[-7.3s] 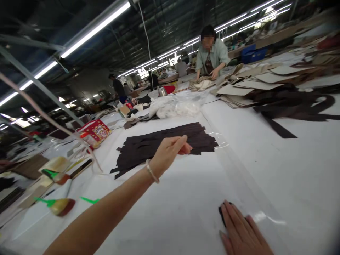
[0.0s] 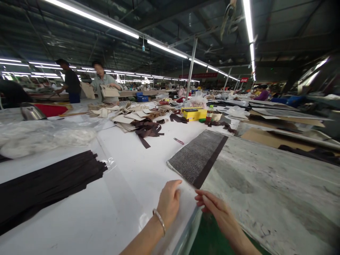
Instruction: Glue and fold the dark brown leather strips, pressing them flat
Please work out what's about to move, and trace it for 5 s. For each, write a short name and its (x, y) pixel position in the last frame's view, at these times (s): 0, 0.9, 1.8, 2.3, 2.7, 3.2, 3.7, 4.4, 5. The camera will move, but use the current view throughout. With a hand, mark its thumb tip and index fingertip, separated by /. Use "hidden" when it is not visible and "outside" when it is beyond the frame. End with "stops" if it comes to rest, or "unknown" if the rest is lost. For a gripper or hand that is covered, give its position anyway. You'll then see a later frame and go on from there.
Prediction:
left hand: (177, 190)/(182, 182) (176, 200)/(176, 188) (195, 224)/(190, 236) unknown

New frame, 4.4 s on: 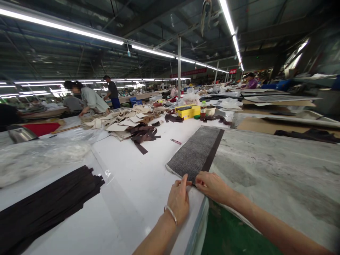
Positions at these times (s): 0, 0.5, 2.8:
left hand: (185, 193)/(188, 175) (184, 193)/(187, 174) (178, 198)/(183, 191)
right hand: (199, 182)/(199, 187) (202, 181)/(203, 180) unknown

